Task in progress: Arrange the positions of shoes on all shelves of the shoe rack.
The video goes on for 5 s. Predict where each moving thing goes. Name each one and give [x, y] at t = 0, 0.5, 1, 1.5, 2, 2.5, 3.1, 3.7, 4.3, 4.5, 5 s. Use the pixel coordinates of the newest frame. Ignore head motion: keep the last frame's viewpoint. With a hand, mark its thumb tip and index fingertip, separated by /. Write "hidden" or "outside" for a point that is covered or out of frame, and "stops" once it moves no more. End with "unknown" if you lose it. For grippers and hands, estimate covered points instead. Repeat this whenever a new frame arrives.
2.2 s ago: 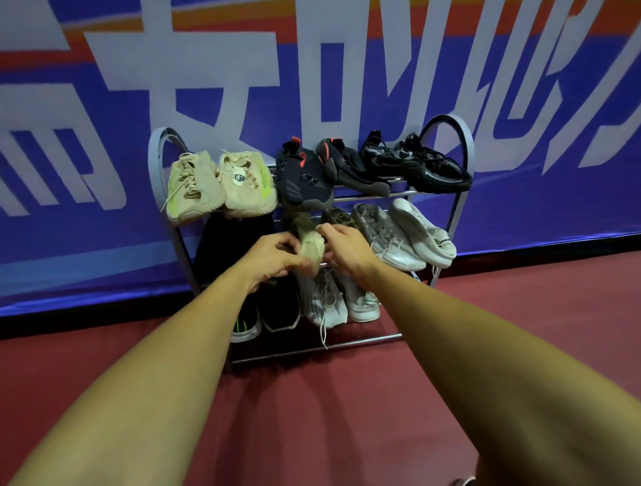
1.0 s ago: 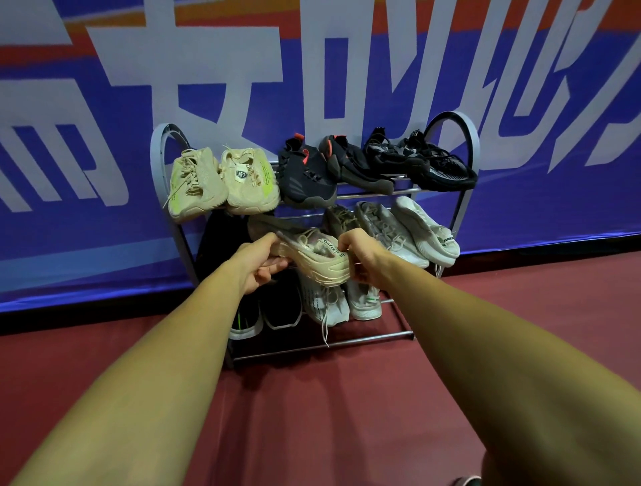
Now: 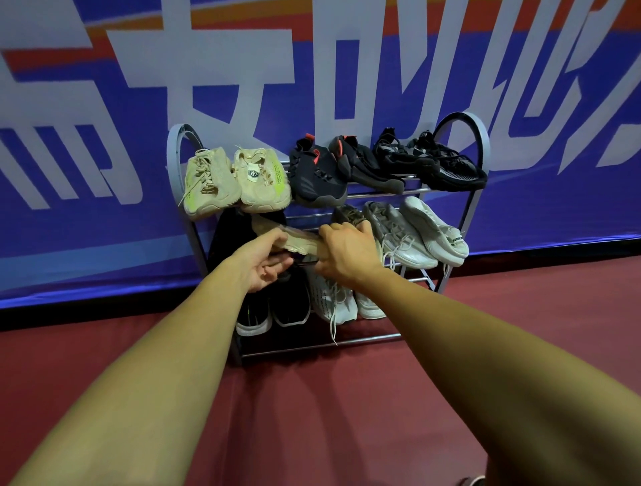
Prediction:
beige knit sneaker: [301, 243] [299, 249] [321, 250] [327, 249] [315, 241] [311, 234] [317, 234] [314, 240] stops
left hand: [288, 241]/[288, 246] [259, 242]/[254, 241] [283, 269]/[280, 266] [299, 282]/[296, 276] [307, 270]/[306, 269] [322, 250]/[301, 256] [332, 255]/[320, 248] [420, 261]/[410, 241] [457, 257]/[434, 229] [449, 257]/[433, 231] [426, 252]/[421, 224]
right hand: [318, 260]/[324, 237] [332, 261]/[336, 241] [356, 250]/[362, 230] [326, 257]/[331, 263] [325, 246]/[337, 246] [331, 251]/[333, 249] [348, 256]/[353, 260] [455, 256]/[469, 258] [454, 243]/[462, 254] [455, 248]/[457, 254] [467, 257]/[465, 251]

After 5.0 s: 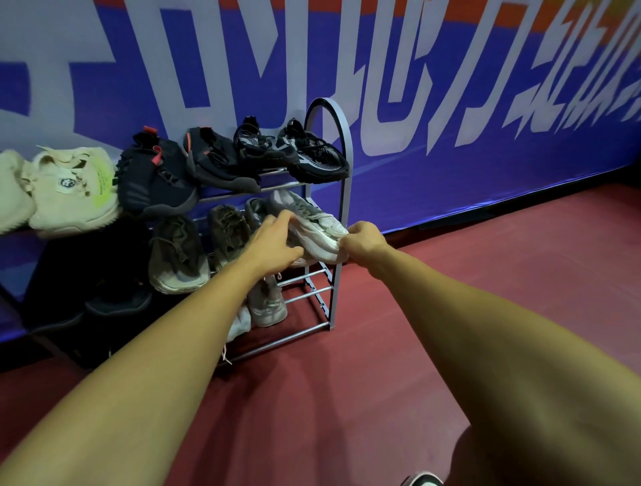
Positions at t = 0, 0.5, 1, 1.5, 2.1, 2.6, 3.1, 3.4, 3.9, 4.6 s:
glossy white sneaker: [309, 227] [280, 242] [288, 230] [300, 241] [298, 247] [299, 240] [312, 219] stops
left hand: [302, 250]/[296, 220] [256, 249]/[255, 241] [284, 240]/[280, 230] [276, 242]/[276, 232] [268, 252]/[258, 255] [264, 242]/[270, 245] [297, 228]/[296, 225] [317, 230]/[299, 221] [316, 222]/[303, 227] [289, 245]/[288, 242]
right hand: [343, 249]/[342, 242] [323, 247]/[320, 241] [307, 227]/[318, 240] [331, 230]/[334, 233] [335, 224]/[335, 235] [318, 245]/[327, 250] [336, 243]/[335, 243] [342, 235]/[337, 232] [337, 233]/[337, 234] [330, 248]/[339, 252]

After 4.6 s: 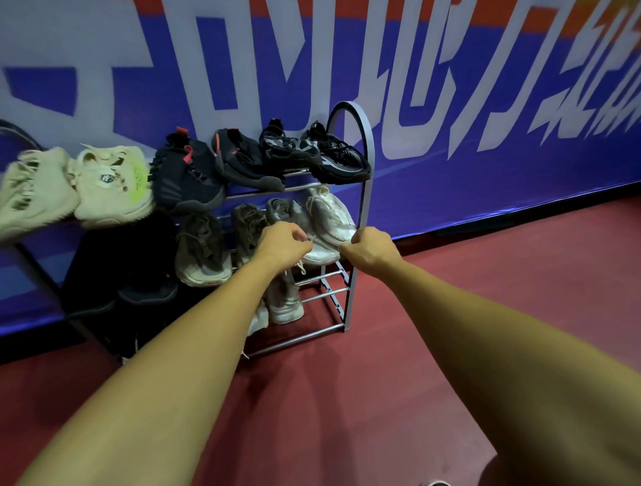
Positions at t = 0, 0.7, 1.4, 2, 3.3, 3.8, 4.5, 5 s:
black sneaker with green stripes: [139, 343] [139, 343] [139, 343] [136, 338] [165, 354] [188, 339] [191, 392] [190, 382]
left hand: [309, 244]/[308, 241] [162, 285]/[163, 282] [123, 354]/[120, 347] [133, 375]/[124, 350] [133, 376]/[155, 336] [181, 363]/[184, 330] [179, 384]/[175, 386] [173, 378]/[170, 374]
right hand: [349, 248]/[358, 253] [183, 279]/[200, 275] [161, 343]/[176, 339] [150, 370]/[166, 365] [193, 356]/[192, 365] [183, 324]/[199, 333] [205, 319]/[212, 327] [192, 385]/[201, 370]

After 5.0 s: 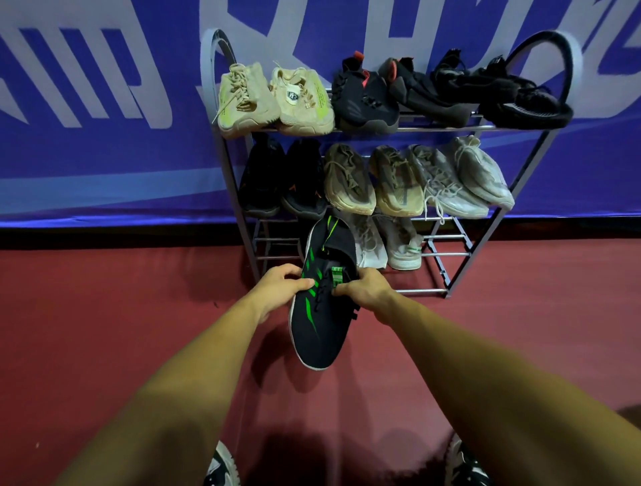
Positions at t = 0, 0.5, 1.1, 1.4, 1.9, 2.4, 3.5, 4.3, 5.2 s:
black sneaker with green stripes: [324, 292] [298, 274] [278, 253] [273, 249] [276, 244] stops
white knit sneaker: [402, 243] [402, 243] [402, 243] [402, 243] [402, 243] [402, 243] [404, 243] [403, 257] [373, 299]
left hand: [314, 284]/[310, 281] [279, 286]/[285, 281] [264, 268]/[262, 258] [267, 267]/[261, 263] [270, 262]/[264, 261] [276, 270]/[267, 270] [393, 257]/[387, 256] [401, 246]/[389, 258] [363, 252]/[356, 242]
right hand: [329, 294]/[334, 285] [310, 263]/[311, 263] [284, 278]/[291, 276] [286, 271]/[289, 266] [282, 260]/[290, 265] [292, 266]/[301, 275] [405, 248]/[417, 262] [408, 282]/[409, 290] [393, 293]/[388, 288]

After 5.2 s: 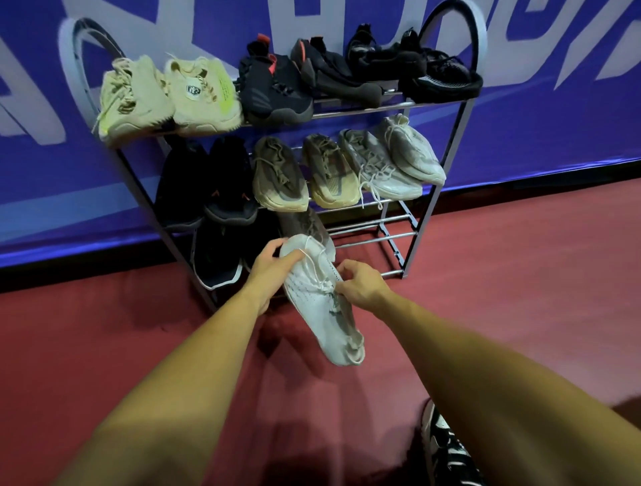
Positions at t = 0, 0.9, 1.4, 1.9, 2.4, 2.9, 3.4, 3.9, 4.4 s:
white knit sneaker: [322, 299] [332, 296] [340, 275] [344, 274] [349, 266] [348, 248] [351, 235] [352, 239] [347, 233]
left hand: [304, 252]/[297, 241] [317, 288]/[305, 293] [314, 312]/[317, 297] [327, 290]/[329, 287] [329, 274]/[331, 277] [331, 255]/[336, 256] [356, 255]/[343, 243] [354, 269]/[332, 238] [355, 251]/[339, 228]
right hand: [342, 288]/[336, 284] [347, 276]/[346, 266] [346, 288]/[350, 287] [352, 281]/[353, 269] [354, 285]/[361, 248] [364, 266]/[365, 254] [361, 241]/[364, 239] [371, 255]/[367, 244] [363, 245]/[362, 237]

